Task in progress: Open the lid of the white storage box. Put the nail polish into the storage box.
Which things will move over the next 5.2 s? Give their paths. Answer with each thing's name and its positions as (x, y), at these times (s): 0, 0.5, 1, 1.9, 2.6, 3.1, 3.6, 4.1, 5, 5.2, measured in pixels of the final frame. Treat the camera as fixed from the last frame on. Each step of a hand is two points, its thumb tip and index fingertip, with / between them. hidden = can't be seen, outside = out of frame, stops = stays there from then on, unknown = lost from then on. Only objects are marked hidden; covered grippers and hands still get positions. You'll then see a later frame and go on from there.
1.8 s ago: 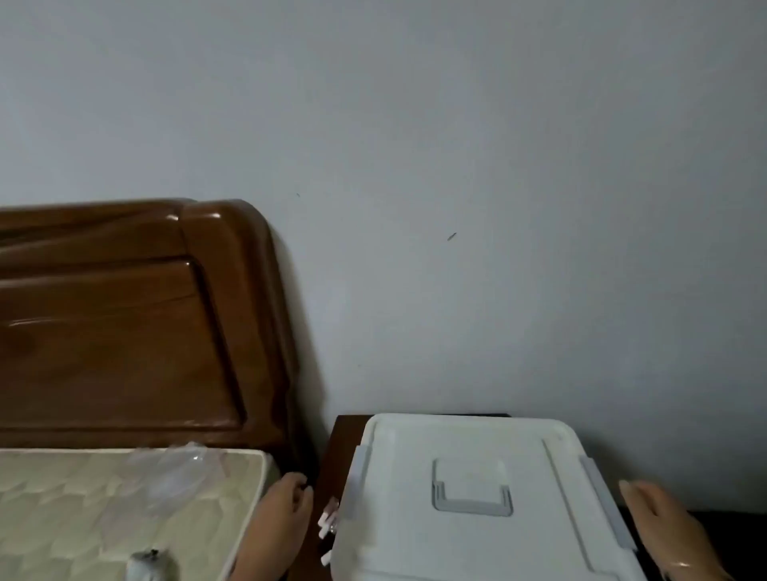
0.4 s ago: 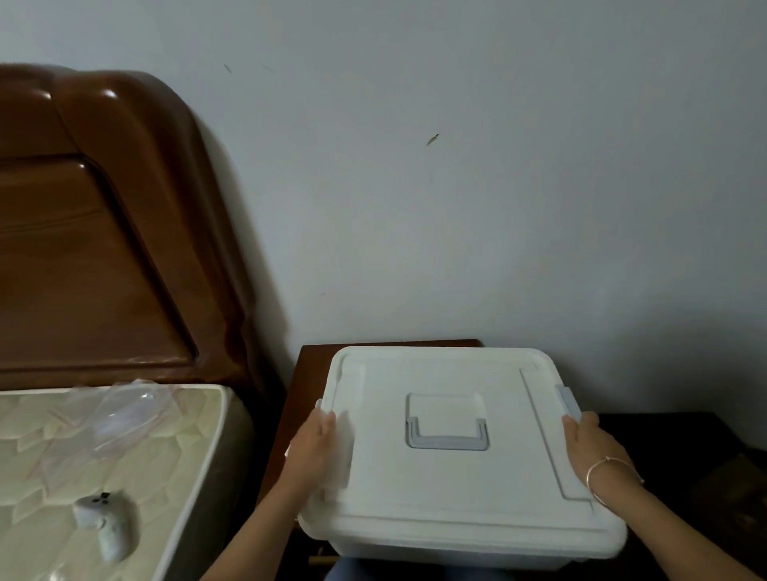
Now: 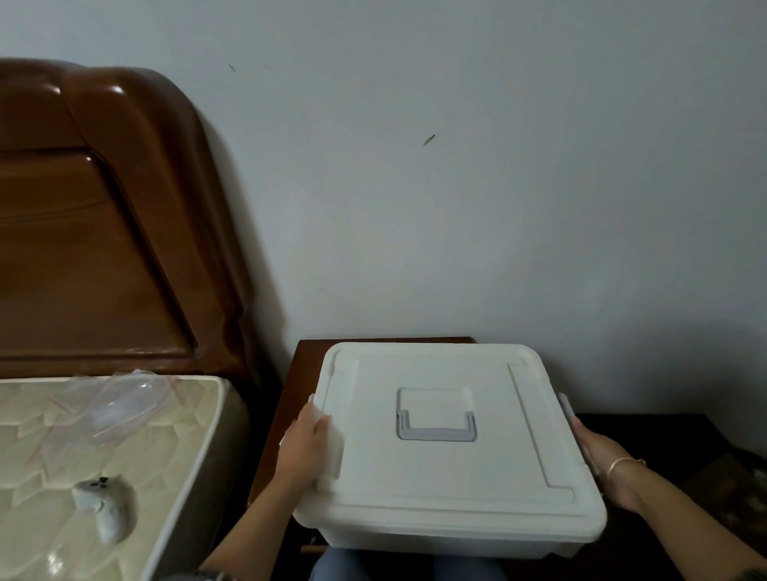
white storage box lid: (441, 431) (441, 432) (447, 403) (414, 284) (410, 293) stops
left hand: (323, 414)/(311, 397) (328, 416)/(325, 414) (323, 378)/(322, 370) (335, 291)/(333, 289) (340, 295)/(324, 287) (283, 314)/(286, 307) (216, 489)/(229, 475) (189, 554)/(199, 538) (284, 463)/(274, 460) (278, 461)/(274, 459)
right hand: (560, 407)/(550, 442) (556, 407)/(541, 427) (567, 389)/(547, 406) (487, 301)/(483, 289) (471, 313)/(486, 291) (498, 302)/(495, 288) (414, 414)/(401, 403) (264, 555)/(250, 531) (299, 530)/(296, 514) (296, 531)/(296, 519)

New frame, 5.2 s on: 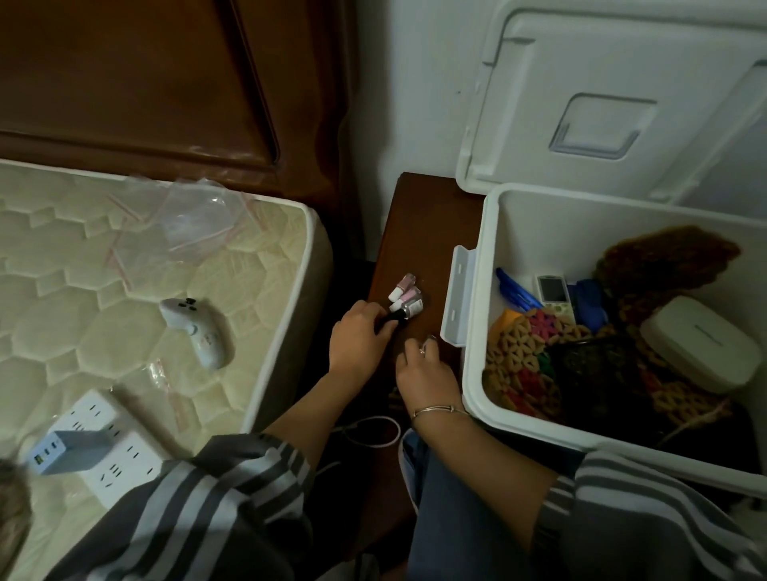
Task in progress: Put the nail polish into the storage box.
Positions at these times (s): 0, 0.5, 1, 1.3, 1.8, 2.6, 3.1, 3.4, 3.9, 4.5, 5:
black-capped nail polish: (406, 311) (324, 367) (301, 446) (382, 474) (550, 278) hidden hidden (487, 267) stops
clear white-capped nail polish: (425, 346) (387, 362) (434, 458) (560, 486) (743, 290) (692, 267) (676, 285) (661, 277) (514, 284) hidden hidden
left hand: (393, 318)/(386, 315) (304, 354)/(301, 356) (297, 382)/(315, 392) (383, 393)/(423, 417) (573, 263)/(570, 252) (501, 260)/(498, 258) (522, 250)/(521, 238) (507, 250)/(489, 205) (506, 246)/(510, 249) (499, 248)/(496, 235) (500, 249)/(507, 248)
right hand: (415, 396)/(417, 384) (391, 370)/(387, 359) (435, 420)/(409, 419) (566, 451)/(524, 424) (745, 261)/(740, 261) (694, 245)/(688, 242) (671, 265)/(672, 259) (653, 263)/(658, 256) (512, 278)/(506, 278) (479, 277)/(479, 274) (521, 268)/(529, 257)

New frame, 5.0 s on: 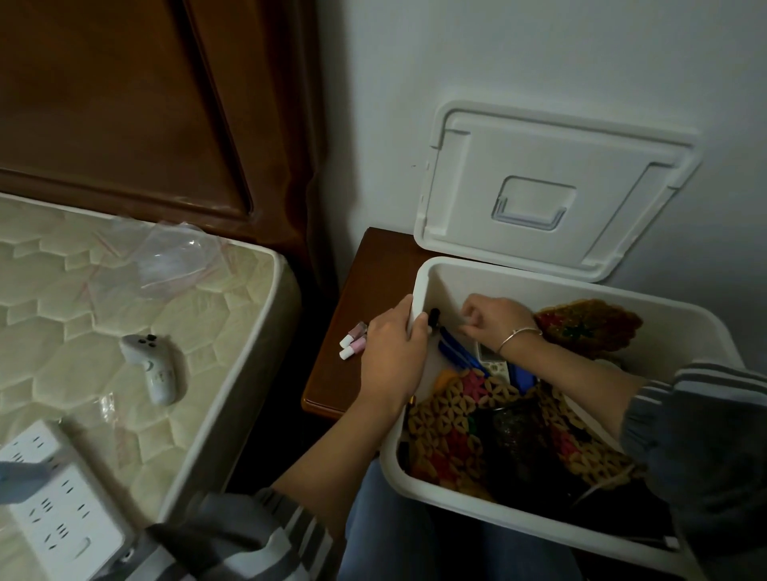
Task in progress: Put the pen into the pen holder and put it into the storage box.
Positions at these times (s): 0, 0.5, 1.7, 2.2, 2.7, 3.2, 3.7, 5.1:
blue pens: (457, 351) (450, 344) (694, 375) (688, 390) (562, 410) (477, 336) (445, 327) (492, 314)
black mesh pen holder: (518, 449) (518, 449) (522, 441) (583, 443) (542, 424) (481, 366) (459, 349) (502, 330)
left hand: (422, 311)/(431, 309) (421, 309)/(431, 306) (552, 434)/(483, 382) (591, 489)/(558, 361) (541, 475)/(531, 365) (501, 405)/(466, 321) (488, 391)/(435, 309) (518, 356)/(480, 305)
right hand: (458, 324)/(466, 314) (468, 362)/(471, 352) (694, 361)/(703, 361) (681, 383)/(700, 373) (544, 411)/(559, 400) (553, 329)/(560, 330) (481, 365)/(474, 342) (728, 390)/(736, 385)

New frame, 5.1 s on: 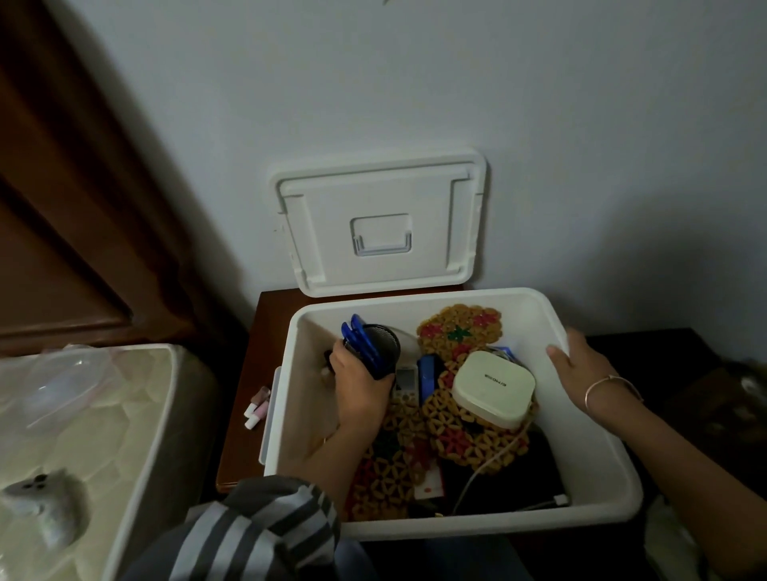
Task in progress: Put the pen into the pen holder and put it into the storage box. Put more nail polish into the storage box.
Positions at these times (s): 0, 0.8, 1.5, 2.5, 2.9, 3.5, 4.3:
mauve white-capped nail polish: (256, 403) (256, 403) (256, 403) (256, 403) (256, 403) (264, 402) (39, 523)
pink white-capped nail polish: (258, 414) (258, 414) (258, 414) (258, 414) (258, 414) (267, 425) (116, 558)
left hand: (394, 373)/(350, 338) (388, 385)/(348, 343) (334, 370)/(324, 344) (140, 519)/(146, 502) (211, 434)/(210, 421) (258, 402)/(253, 395) (41, 507)/(59, 494)
right hand: (549, 346)/(560, 339) (554, 350)/(566, 345) (551, 348)/(566, 346) (219, 491)/(219, 459) (250, 455)/(253, 405) (274, 439)/(275, 402) (113, 559)/(115, 556)

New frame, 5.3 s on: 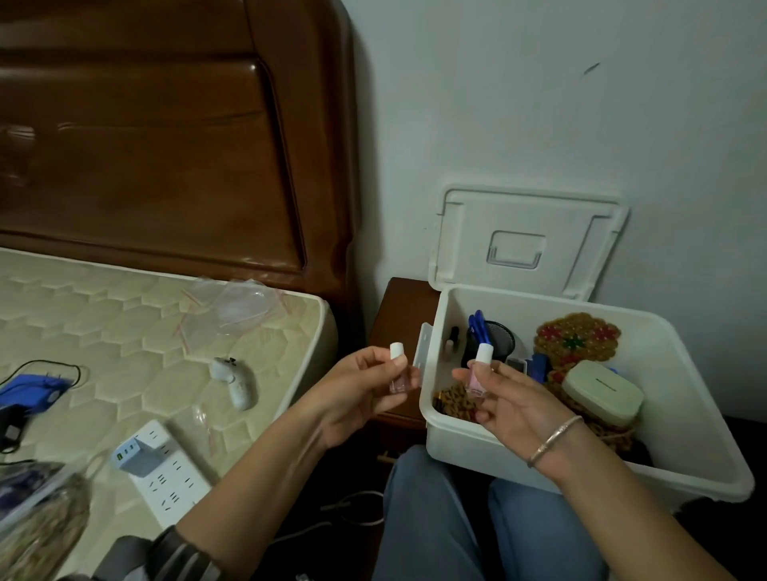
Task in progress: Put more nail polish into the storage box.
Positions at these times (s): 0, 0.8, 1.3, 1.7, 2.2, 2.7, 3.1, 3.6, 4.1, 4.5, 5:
mauve white-capped nail polish: (398, 365) (431, 375) (479, 378) (494, 383) (464, 341) hidden hidden hidden hidden hidden (447, 350)
pink white-capped nail polish: (481, 369) (496, 370) (497, 373) (510, 380) (474, 339) hidden hidden hidden (452, 351) (449, 355) (445, 359)
left hand: (408, 360)/(409, 360) (439, 372)/(445, 374) (489, 380)/(492, 370) (501, 392)/(487, 370) (449, 349)/(438, 328) (443, 345)/(433, 323) stops
right hand: (472, 370)/(461, 364) (502, 357)/(478, 362) (491, 369)/(488, 354) (496, 383)/(494, 372) (468, 334)/(468, 336) (460, 341)/(458, 345) (456, 347)/(456, 351) (452, 345)/(455, 339) (455, 344)/(454, 345) (446, 351)/(446, 350) (467, 345)/(463, 342)

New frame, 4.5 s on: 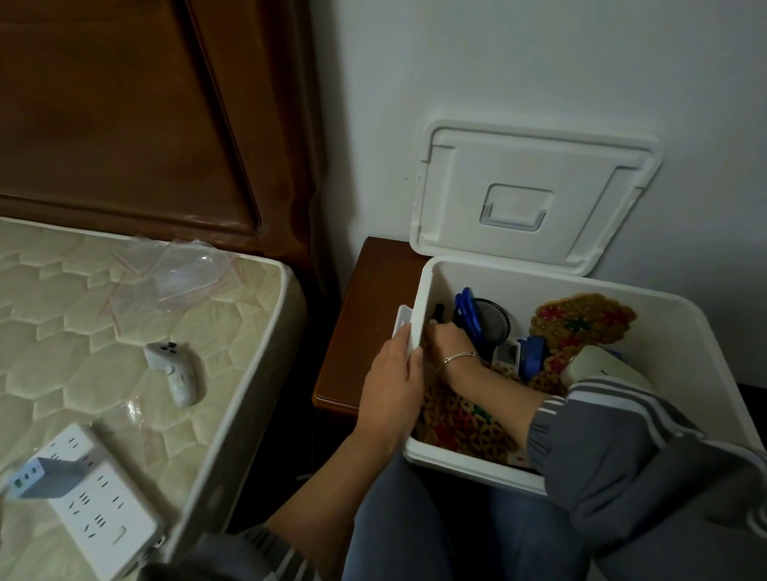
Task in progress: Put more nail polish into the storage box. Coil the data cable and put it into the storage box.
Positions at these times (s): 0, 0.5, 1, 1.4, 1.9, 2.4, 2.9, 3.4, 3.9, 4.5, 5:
white data cable: hidden hidden (603, 457) (603, 457) (603, 457) (595, 453) (656, 416) outside outside outside (701, 390)
left hand: (421, 343)/(410, 318) (420, 345)/(413, 318) (420, 347)/(418, 329) (406, 347)/(412, 349) (531, 397)/(518, 393) (591, 416)/(556, 415) (671, 358)/(672, 396) outside outside (704, 392)/(688, 423) (550, 275)/(549, 306)
right hand: (427, 335)/(427, 332) (452, 336)/(448, 331) (690, 400)/(717, 374) (702, 420)/(719, 373) (703, 421)/(727, 375) (713, 422)/(736, 378) (709, 422)/(728, 381) (686, 352)/(673, 342) (626, 398)/(607, 348) outside/(724, 345) outside

